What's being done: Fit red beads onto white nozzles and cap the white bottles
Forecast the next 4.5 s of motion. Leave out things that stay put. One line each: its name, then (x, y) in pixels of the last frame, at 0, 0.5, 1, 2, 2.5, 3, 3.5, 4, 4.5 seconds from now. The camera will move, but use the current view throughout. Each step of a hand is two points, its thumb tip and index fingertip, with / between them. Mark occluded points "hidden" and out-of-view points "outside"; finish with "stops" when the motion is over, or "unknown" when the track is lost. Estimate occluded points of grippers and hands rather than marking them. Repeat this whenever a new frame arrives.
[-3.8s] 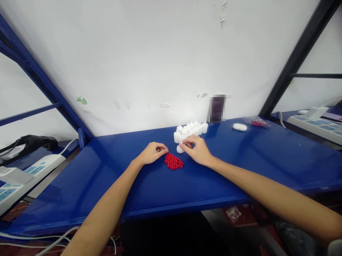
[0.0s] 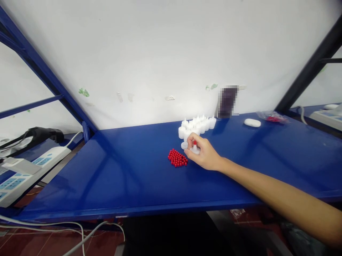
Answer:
white nozzle cap: (195, 150) (195, 150) (196, 148) (197, 144) (195, 142) (193, 139) (193, 144) (195, 148) (198, 148)
small red bead: (195, 143) (195, 144) (196, 142) (197, 138) (197, 145) (193, 147) (188, 149) (188, 151) (192, 153)
right hand: (186, 152)/(191, 148) (185, 152)/(193, 150) (187, 149)/(191, 145) (190, 146)/(197, 143) (186, 143)/(187, 146) (189, 137)/(188, 136) (183, 151)/(186, 145) (186, 153)/(192, 151) (189, 153)/(197, 152)

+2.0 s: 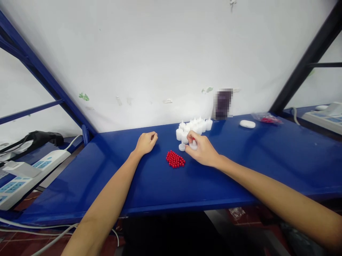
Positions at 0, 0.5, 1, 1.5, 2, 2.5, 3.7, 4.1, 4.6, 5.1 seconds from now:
white nozzle cap: (193, 146) (191, 144) (189, 141) (189, 146) (191, 149) (194, 149) (166, 132) (155, 135) (156, 137) (157, 139)
small red bead: (193, 140) (193, 147) (189, 148) (186, 150) (185, 152) (189, 154) (160, 131) (159, 132) (158, 134) (157, 135)
left hand: (157, 135)/(153, 142) (157, 136)/(154, 143) (158, 136)/(155, 143) (158, 136)/(155, 144) (158, 136)/(156, 144) (158, 137)/(156, 144) (162, 131)/(161, 136) (153, 133)/(154, 133) (163, 135)/(165, 136) (173, 148)/(172, 151)
right hand: (187, 147)/(193, 144) (183, 145)/(184, 148) (185, 139)/(185, 138) (180, 152)/(183, 147) (183, 154)/(189, 152) (186, 155)/(193, 153) (189, 139)/(190, 131) (185, 146)/(181, 145) stops

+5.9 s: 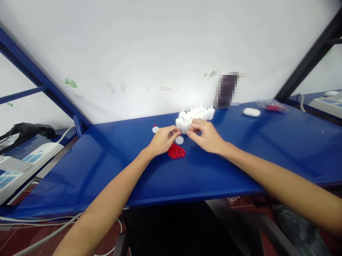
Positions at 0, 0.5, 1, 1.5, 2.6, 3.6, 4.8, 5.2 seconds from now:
white nozzle cap: (180, 140) (180, 140) (179, 140) (180, 129) (182, 140) (182, 141) (187, 144) (172, 130)
small red bead: (180, 132) (181, 132) (180, 134) (186, 123) (183, 131) (180, 134) hidden (172, 123)
left hand: (181, 133)/(181, 135) (181, 133)/(181, 135) (176, 127)/(177, 130) (178, 137)/(182, 127) (178, 141)/(179, 139) (184, 145)/(178, 139) (190, 148)/(187, 141) (170, 133)/(175, 120)
right hand: (188, 132)/(196, 137) (183, 139)/(181, 132) (180, 138)/(178, 136) (184, 125)/(185, 123) (183, 129)/(184, 139) (183, 146)/(183, 148) (191, 147)/(198, 143) (187, 134)/(188, 132)

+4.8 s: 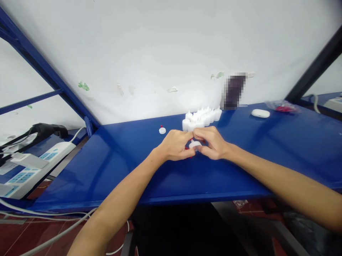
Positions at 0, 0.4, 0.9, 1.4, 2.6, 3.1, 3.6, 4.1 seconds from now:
white nozzle cap: (194, 144) (179, 131) (176, 128) (172, 133) (162, 128) stops
white nozzle cap: hidden hidden hidden hidden (189, 130) (189, 136) stops
small red bead: hidden (179, 124) (175, 121) hidden hidden hidden (160, 123) (160, 123)
left hand: (198, 149)/(194, 142) (177, 134)/(182, 121) (174, 130)/(180, 125) (176, 134)/(176, 132) (159, 120)/(159, 123) (175, 129)/(166, 134) (177, 143)/(176, 144) (177, 138)/(176, 140)
right hand: (198, 147)/(206, 143) (194, 135)/(195, 133) (198, 131)/(196, 130) (193, 134)/(187, 122) (194, 136)/(185, 130) (194, 139)/(184, 137) (192, 139)/(184, 137) (193, 141)/(183, 136)

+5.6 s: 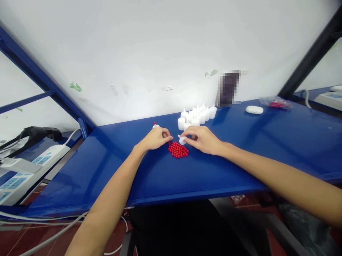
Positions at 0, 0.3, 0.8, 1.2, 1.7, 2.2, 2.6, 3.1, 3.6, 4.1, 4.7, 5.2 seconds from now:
white nozzle cap: (182, 140) (181, 141) (183, 136) (184, 138) (188, 146) (171, 123) (150, 119) (156, 125) stops
white nozzle cap: hidden hidden hidden hidden (186, 125) (186, 125) (186, 125) (186, 128) (185, 128) (184, 138) (181, 139) (181, 138)
small red bead: (172, 138) (177, 130) (180, 130) (181, 131) (176, 124) (170, 116) (146, 113) (156, 119) stops
small red bead: hidden hidden hidden hidden hidden hidden (169, 143) (169, 143) (169, 143) (169, 143) (169, 138) (174, 135)
left hand: (174, 138)/(171, 140) (179, 129)/(175, 133) (183, 131)/(181, 132) (187, 139)/(182, 137) (193, 147)/(186, 148) (172, 122)/(175, 119) (156, 121)/(150, 113) (159, 128)/(156, 122) (162, 127)/(163, 128) (171, 140)/(169, 141) (170, 137)/(169, 138) (176, 135)/(175, 135)
right hand: (184, 139)/(181, 139) (185, 140)/(182, 139) (185, 136)/(186, 135) (185, 139)/(187, 137) (186, 148)/(191, 147) (185, 140)/(183, 136) (189, 134)/(184, 129) (188, 135)/(184, 127) (189, 134)/(181, 124) (186, 140)/(182, 142) (182, 138)/(180, 138) (183, 138)/(182, 139)

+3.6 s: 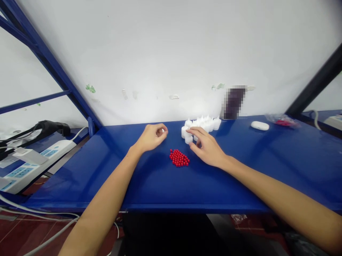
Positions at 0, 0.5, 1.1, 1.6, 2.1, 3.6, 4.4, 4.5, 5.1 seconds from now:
white nozzle cap: (189, 137) (187, 147) (184, 148) (184, 147) (184, 143) (189, 141) (185, 144) stops
small red bead: (171, 150) (171, 150) (172, 144) (177, 142) (180, 139) (184, 140) (182, 138) (182, 139) (179, 140)
left hand: (166, 133)/(167, 134) (173, 146)/(172, 148) (173, 144)/(172, 145) (179, 143)/(177, 143) (182, 140)/(184, 139) (186, 142)/(185, 139) (189, 145)/(182, 145) (187, 146)/(183, 146) (186, 146)/(178, 146)
right hand: (192, 143)/(185, 132) (188, 149)/(185, 150) (185, 146)/(182, 146) (186, 147)/(185, 147) (187, 144)/(185, 144) (190, 139)/(188, 139) (188, 145)/(187, 143) (188, 147)/(186, 140) (189, 148)/(184, 139)

